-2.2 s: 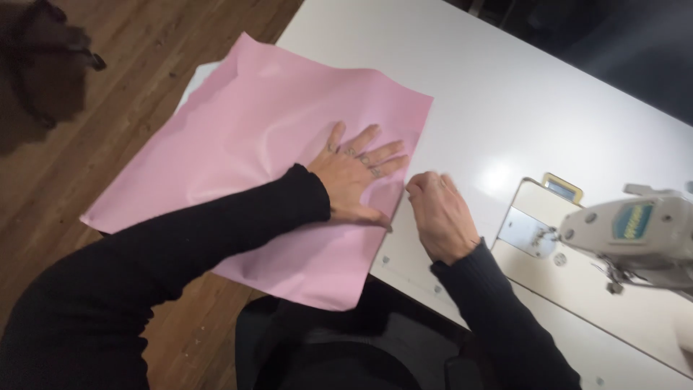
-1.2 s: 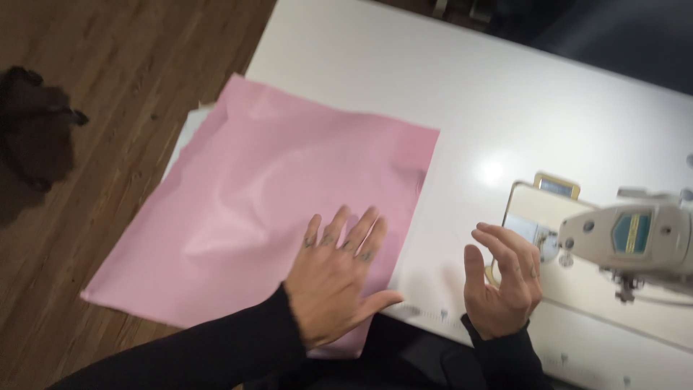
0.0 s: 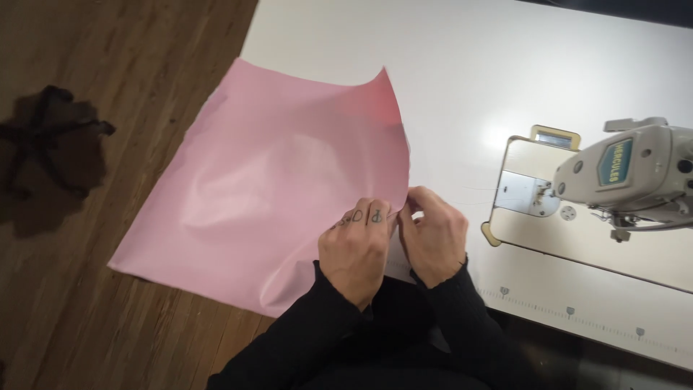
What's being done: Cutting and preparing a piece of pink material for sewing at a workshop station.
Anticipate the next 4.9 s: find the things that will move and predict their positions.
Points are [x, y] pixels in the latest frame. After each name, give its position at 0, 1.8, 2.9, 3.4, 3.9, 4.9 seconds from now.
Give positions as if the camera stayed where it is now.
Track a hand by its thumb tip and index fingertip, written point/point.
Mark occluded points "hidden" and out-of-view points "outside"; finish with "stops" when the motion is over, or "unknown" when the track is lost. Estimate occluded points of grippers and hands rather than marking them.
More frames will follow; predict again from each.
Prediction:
pink vinyl fabric piece: [276, 190] [288, 171] [282, 169] [281, 169] [280, 170] [281, 178]
left hand: [391, 213]/[384, 207] [407, 177]/[410, 179] [399, 179]/[395, 182] [399, 180]/[394, 183] [397, 179]/[392, 183] [394, 188]/[391, 190]

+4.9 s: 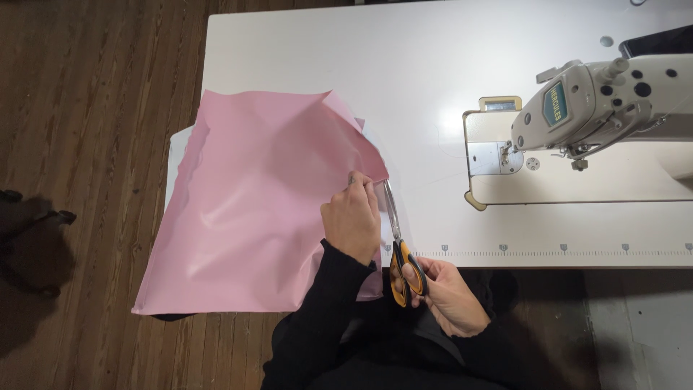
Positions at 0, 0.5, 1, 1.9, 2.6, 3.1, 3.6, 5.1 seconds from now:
pink vinyl fabric piece: [263, 206] [263, 203] [260, 193] [264, 204] [263, 197] [267, 213] [272, 215] [282, 216]
orange and black scissors: [398, 244] [413, 252] [576, 236] [576, 236] [572, 233] [570, 245] [531, 277] [427, 280]
left hand: [369, 184]/[368, 188] [369, 184]/[365, 183] [377, 192]/[379, 184] [379, 189]/[381, 186] [386, 193]/[389, 192] [394, 193]/[392, 193] [403, 209]/[403, 205] [410, 213]/[408, 211]
right hand: [406, 266]/[393, 274] [422, 279]/[415, 285] [600, 258]/[611, 245] [406, 193]/[411, 193] [617, 270]/[616, 252] [598, 274]/[604, 245] [528, 310]/[524, 296] [438, 296]/[419, 306]

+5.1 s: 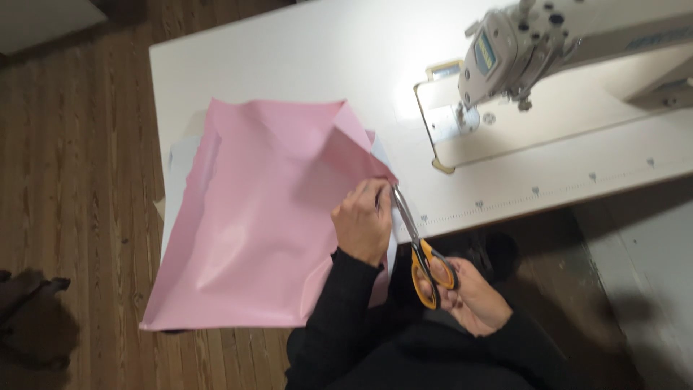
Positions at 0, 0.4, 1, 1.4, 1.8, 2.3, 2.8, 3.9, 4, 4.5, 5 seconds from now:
pink vinyl fabric piece: [269, 217] [271, 212] [257, 220] [265, 215] [262, 206] [275, 201] [272, 206] [280, 204] [282, 201] [278, 211] [280, 208]
orange and black scissors: [417, 244] [470, 247] [564, 162] [566, 159] [566, 159] [566, 159] [566, 163] [428, 244] [427, 246] [422, 243] [421, 237]
left hand: [387, 186]/[386, 186] [389, 188]/[388, 186] [377, 190]/[380, 182] [380, 196]/[379, 180] [371, 179]/[368, 177] [390, 182]/[395, 175] [395, 178]/[390, 179] [388, 180]/[384, 179] stops
right hand: [434, 259]/[420, 274] [483, 274]/[483, 262] [564, 177]/[579, 162] [381, 195]/[391, 183] [387, 187]/[396, 187] [412, 186]/[411, 183] [583, 187]/[602, 170] [448, 264]/[437, 284] [445, 266]/[434, 285] [439, 261]/[430, 282] [433, 255]/[422, 278]

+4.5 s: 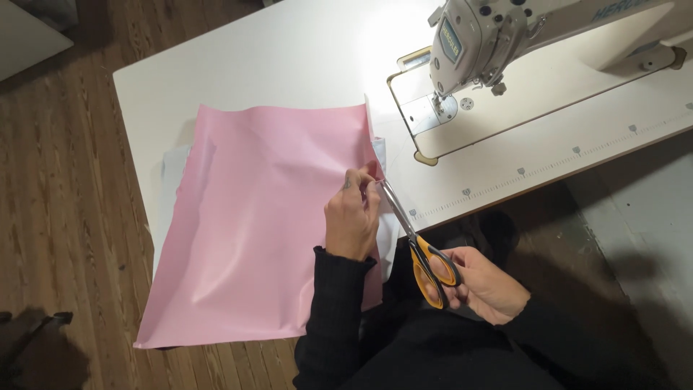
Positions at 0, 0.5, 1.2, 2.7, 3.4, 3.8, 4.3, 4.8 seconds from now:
orange and black scissors: [414, 239] [412, 234] [576, 146] [574, 131] [582, 116] [525, 181] [415, 234] [411, 233]
left hand: [372, 182]/[367, 183] [373, 181]/[367, 182] [380, 187]/[374, 175] [373, 174]/[374, 170] [372, 177]/[370, 173] stops
right hand: [433, 255]/[428, 276] [426, 250]/[419, 273] [604, 159]/[607, 143] [450, 169]/[449, 165] [625, 117]/[623, 100] [551, 209]/[544, 206] [443, 241]/[440, 273] [441, 239]/[438, 270]

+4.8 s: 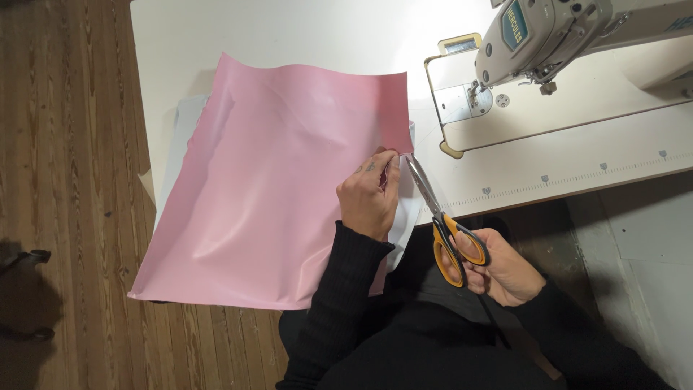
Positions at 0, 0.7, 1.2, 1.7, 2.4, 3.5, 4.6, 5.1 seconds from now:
pink vinyl fabric piece: [277, 185] [278, 188] [284, 195] [277, 194] [290, 184] [282, 189] [283, 187] [291, 191]
orange and black scissors: [440, 218] [442, 219] [446, 221] [598, 141] [613, 125] [591, 128] [456, 216] [455, 218]
left hand: [397, 160]/[395, 155] [397, 160]/[395, 155] [398, 163]/[396, 154] [404, 157]/[399, 150] [407, 160]/[410, 151] stops
right hand: [460, 230]/[450, 261] [460, 232]/[451, 262] [454, 238]/[456, 265] [616, 156]/[632, 147] [420, 158]/[438, 161] [615, 152]/[629, 133] [475, 231]/[461, 256] [466, 241]/[462, 252]

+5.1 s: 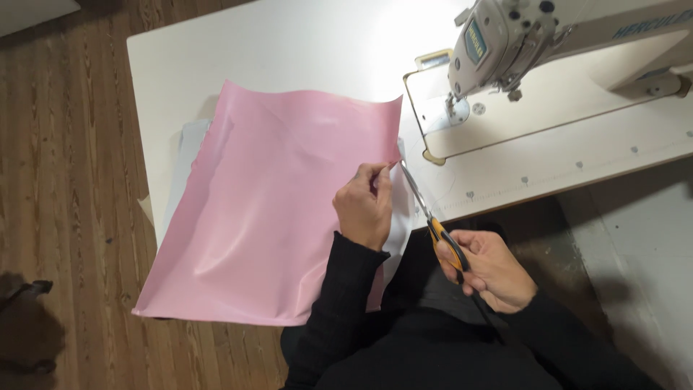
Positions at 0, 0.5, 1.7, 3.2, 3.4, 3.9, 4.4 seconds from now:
pink vinyl fabric piece: [276, 206] [270, 207] [280, 192] stops
orange and black scissors: [431, 222] [600, 138] [596, 123] [594, 119] [549, 182] [436, 217] [435, 220]
left hand: [386, 170]/[386, 164] [395, 169]/[390, 158] [398, 162]/[396, 159] stops
right hand: [448, 244]/[446, 255] [625, 158]/[633, 146] [408, 167]/[413, 167] [616, 145]/[627, 137] [553, 220]/[545, 212] [442, 248]/[440, 261] [442, 245]/[438, 256]

